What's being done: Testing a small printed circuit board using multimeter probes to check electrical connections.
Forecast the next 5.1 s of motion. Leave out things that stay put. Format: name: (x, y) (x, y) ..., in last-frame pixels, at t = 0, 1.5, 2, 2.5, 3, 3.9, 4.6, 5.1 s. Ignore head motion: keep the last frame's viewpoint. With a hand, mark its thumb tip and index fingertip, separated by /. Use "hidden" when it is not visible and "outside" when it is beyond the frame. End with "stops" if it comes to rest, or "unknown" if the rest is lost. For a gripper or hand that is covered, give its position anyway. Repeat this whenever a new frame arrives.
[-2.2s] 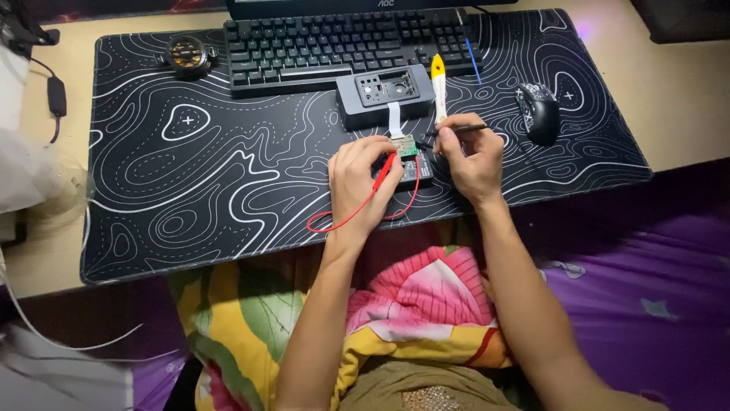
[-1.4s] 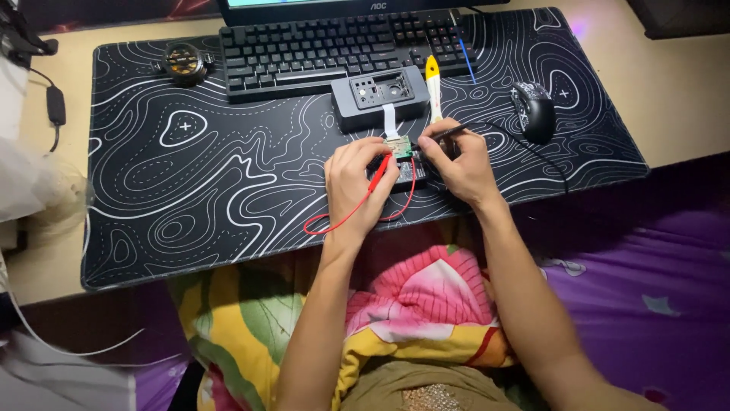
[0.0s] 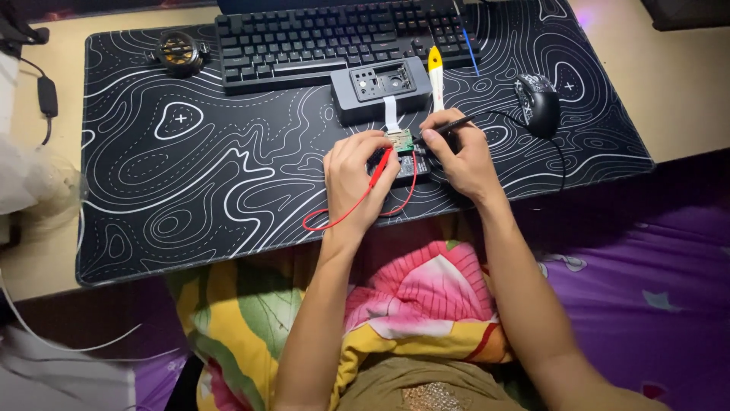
black multimeter probe: (446, 127) (445, 125) (446, 126) (448, 129) (449, 128) (459, 129) (459, 130) (462, 124)
right hand: (425, 130)/(423, 130) (422, 126)/(420, 126) (423, 129)/(420, 129) (423, 131)/(421, 131) (426, 129)/(421, 130) (439, 129)/(448, 110) (440, 126)/(448, 110) (449, 119)/(448, 99)

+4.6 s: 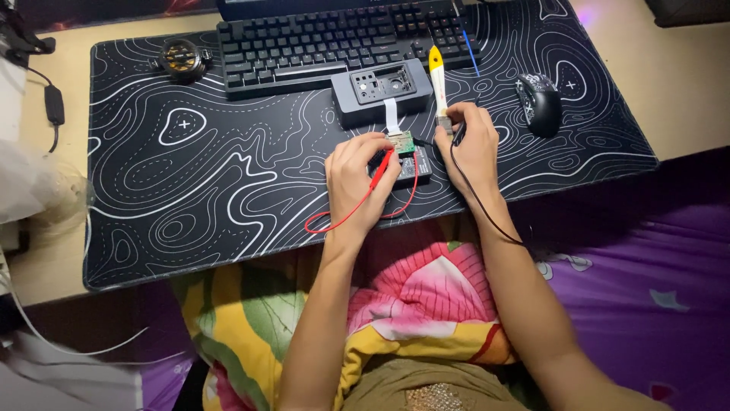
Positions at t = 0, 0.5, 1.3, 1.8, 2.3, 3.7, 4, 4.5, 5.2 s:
black multimeter probe: (460, 131) (462, 126) (445, 141) (444, 135) (445, 132) (446, 122) stops
right hand: (441, 128)/(449, 112) (449, 121)/(449, 100) (422, 138)/(420, 133) (425, 134)/(423, 131) stops

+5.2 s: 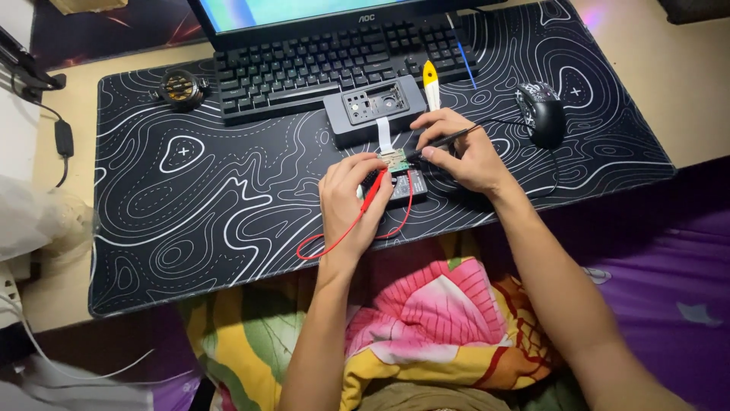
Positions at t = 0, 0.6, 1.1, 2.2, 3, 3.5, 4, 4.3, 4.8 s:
black multimeter probe: (445, 140) (446, 139) (444, 140) (471, 118) (455, 125) (454, 125) (456, 119) stops
right hand: (421, 151)/(419, 148) (422, 151)/(418, 147) (422, 150)/(417, 148) (455, 101)/(446, 107) (435, 132)/(441, 112) (433, 120)/(431, 107) (441, 120)/(431, 113) (440, 116)/(425, 110) (444, 112)/(430, 105)

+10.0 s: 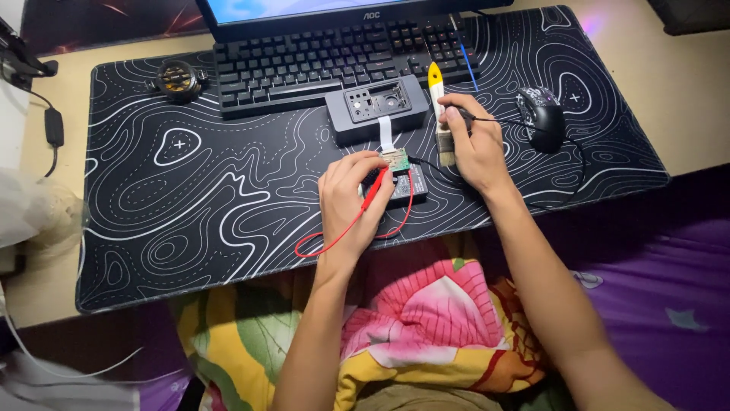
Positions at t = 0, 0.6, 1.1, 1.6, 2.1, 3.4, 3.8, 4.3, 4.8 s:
red multimeter probe: (373, 188) (373, 190) (371, 188) (372, 189) (372, 189) (344, 152) (387, 143) (394, 125) (399, 124)
black multimeter probe: (463, 114) (437, 140) (439, 133) (441, 132) (439, 143) (434, 150) (427, 142) (424, 132) (425, 127)
left hand: (392, 175)/(389, 168) (392, 175)/(389, 168) (391, 175)/(388, 167) (390, 175)/(389, 167) (390, 176)/(390, 168) (354, 149)/(358, 143) (395, 154)/(389, 150) (395, 149)/(396, 144) (393, 153)/(397, 141)
right hand: (451, 109)/(437, 102) (429, 138)/(415, 148) (422, 139)/(417, 138) (424, 136)/(419, 137) (415, 152)/(412, 146) (413, 155)/(406, 151) (406, 138)/(404, 153) (401, 140)/(398, 131) (393, 142)/(393, 132)

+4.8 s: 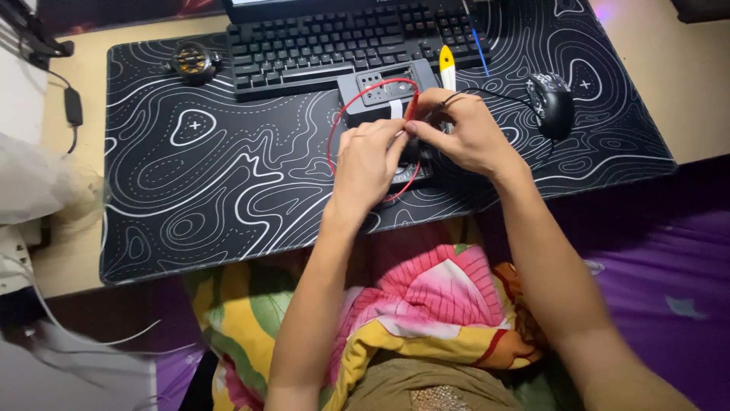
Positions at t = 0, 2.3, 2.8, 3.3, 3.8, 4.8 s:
drink cup with straw in a clear plastic bag: (41, 186) (387, 389) (382, 377) (375, 372) (377, 383) (1, 170)
left hand: (404, 137)/(408, 126) outside outside outside outside/(319, 380) (19, 131)/outside

